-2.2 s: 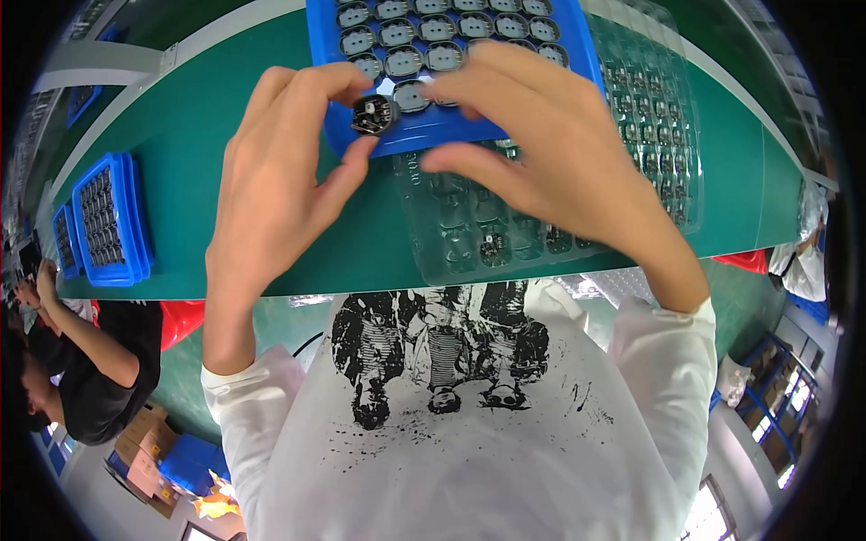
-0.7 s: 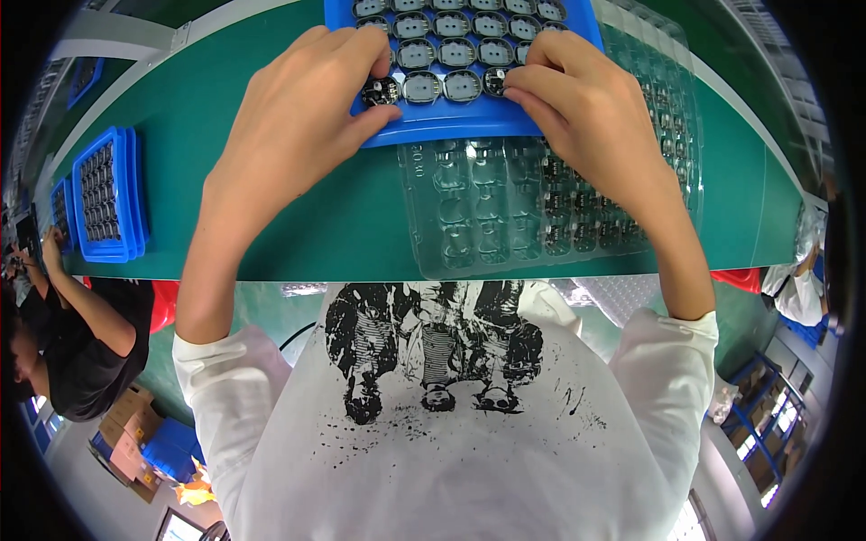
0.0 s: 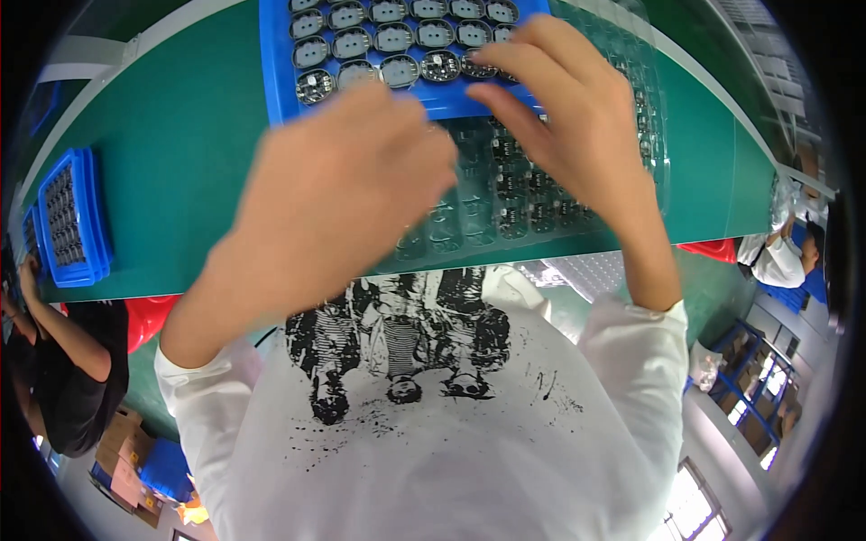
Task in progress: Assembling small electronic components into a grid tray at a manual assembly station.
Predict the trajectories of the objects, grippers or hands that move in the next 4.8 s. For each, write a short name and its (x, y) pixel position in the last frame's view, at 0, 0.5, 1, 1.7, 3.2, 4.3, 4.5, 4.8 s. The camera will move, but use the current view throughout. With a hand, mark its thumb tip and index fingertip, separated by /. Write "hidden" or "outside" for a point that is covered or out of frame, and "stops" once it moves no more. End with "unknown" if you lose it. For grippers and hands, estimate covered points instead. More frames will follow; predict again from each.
left hand: (421, 181)/(425, 148) (480, 219)/(494, 208) (457, 151)/(459, 138) (346, 77)/(344, 64) (415, 179)/(425, 148) (286, 64)/(283, 50) (265, 52)/(265, 39) (277, 58)/(281, 46)
right hand: (486, 99)/(490, 72) (528, 247)/(527, 237) (523, 251)/(521, 232) (399, 43)/(404, 41) (544, 250)/(547, 226) (513, 37)/(511, 25) (514, 40)/(513, 28) (518, 42)/(516, 31)

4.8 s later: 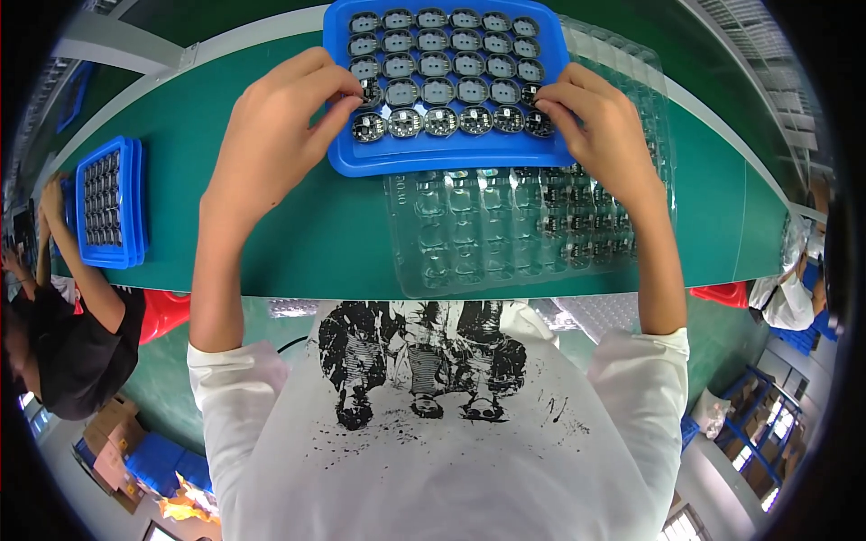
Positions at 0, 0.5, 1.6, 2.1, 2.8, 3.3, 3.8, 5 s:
small round circuit board: hidden hidden (553, 136) (503, 91) stops
left hand: (344, 100)/(349, 89) (355, 103)/(351, 96) (542, 228)/(547, 224) (395, 106)/(397, 90) (396, 106)/(398, 91) (393, 106)/(393, 102) (392, 105)/(393, 108) (572, 211)/(568, 199)
right hand: (548, 104)/(547, 94) (549, 104)/(547, 94) (568, 133)/(563, 124) (515, 97)/(517, 88) (518, 98)/(521, 88) (518, 100)/(521, 92) (518, 102)/(518, 95) (654, 215)/(655, 207)

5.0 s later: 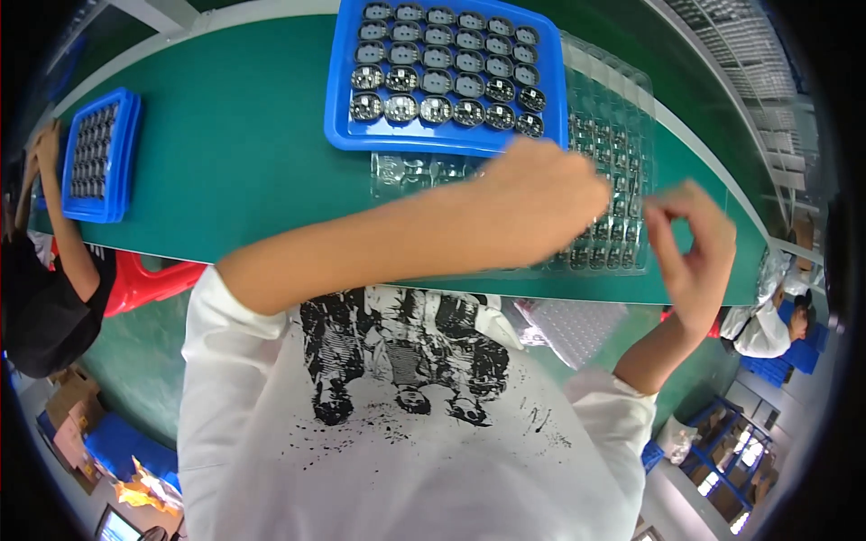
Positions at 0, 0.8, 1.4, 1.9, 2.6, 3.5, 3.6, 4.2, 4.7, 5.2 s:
small round circuit board: hidden hidden hidden hidden hidden (368, 24) (370, 24) (382, 34) stops
left hand: (560, 211)/(557, 199) (369, 68)/(371, 59) (378, 71)/(377, 65) (351, 55)/(366, 28) (554, 215)/(564, 207) (352, 33)/(351, 23) (350, 32)/(350, 23) (365, 39)/(365, 29) (367, 35)/(367, 30) (362, 37)/(360, 32)
right hand: (639, 217)/(641, 209) (486, 107)/(492, 103) (498, 112)/(505, 101) (588, 284)/(586, 268) (596, 102)/(593, 94) (540, 85)/(542, 76) (541, 87)/(543, 78) (539, 89)/(538, 81) stops

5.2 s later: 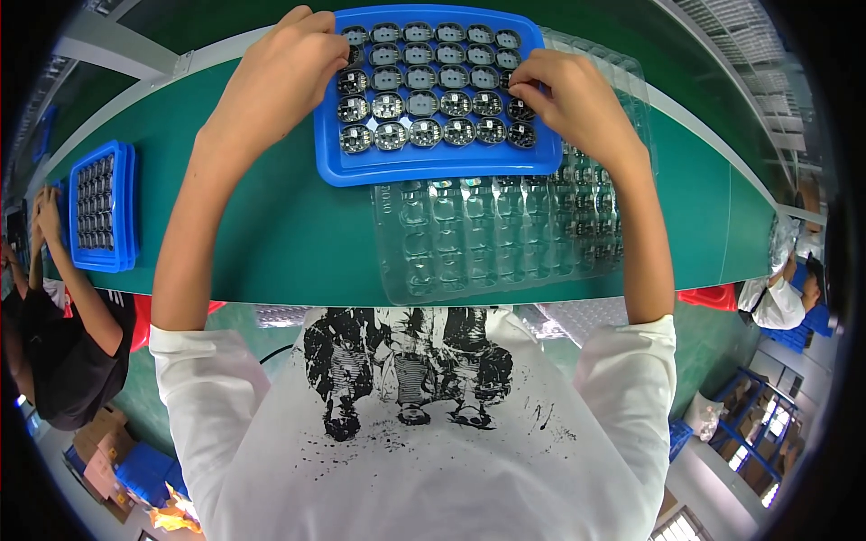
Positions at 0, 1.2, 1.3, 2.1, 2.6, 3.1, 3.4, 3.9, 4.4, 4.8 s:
small round circuit board: hidden hidden hidden (375, 79) (394, 74) (397, 80) (393, 83) (385, 80) (377, 76) (371, 74)
small round circuit board: hidden hidden hidden (488, 75) (487, 76) (483, 78) (482, 80) (468, 73) stops
left hand: (336, 60)/(334, 56) (560, 245)/(559, 239) (565, 246)/(561, 241) (367, 91)/(360, 82) (373, 75)/(369, 71) (380, 81)/(378, 76) (378, 80)/(371, 84) (370, 76)/(363, 76) (465, 86)/(443, 82) (574, 235)/(574, 228)
right hand: (519, 88)/(519, 80) (626, 270)/(625, 252) (627, 266)/(626, 250) (508, 81)/(507, 72) (500, 82)/(502, 77) unknown

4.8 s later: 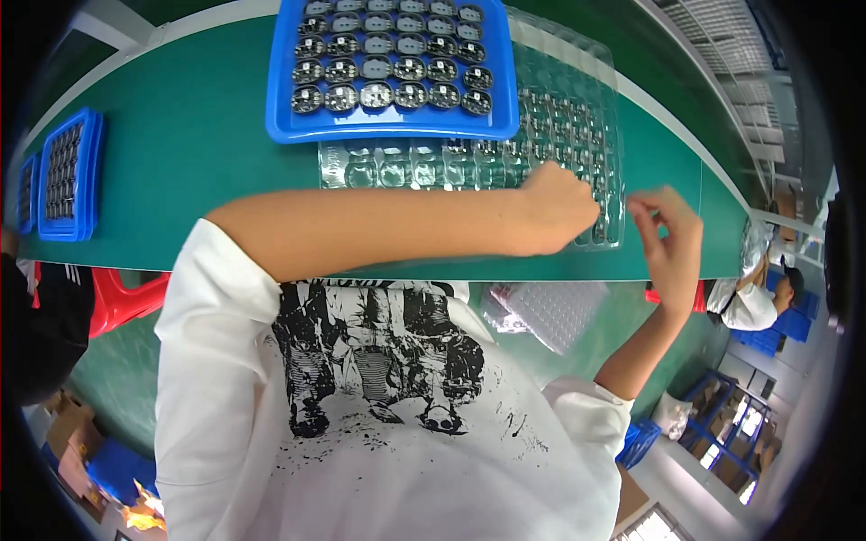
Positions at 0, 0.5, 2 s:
left hand: (547, 227)/(547, 220) (510, 235)/(517, 221) (366, 68)/(360, 62)
right hand: (622, 205)/(622, 196) (446, 42)/(452, 33) (432, 57)/(431, 50)

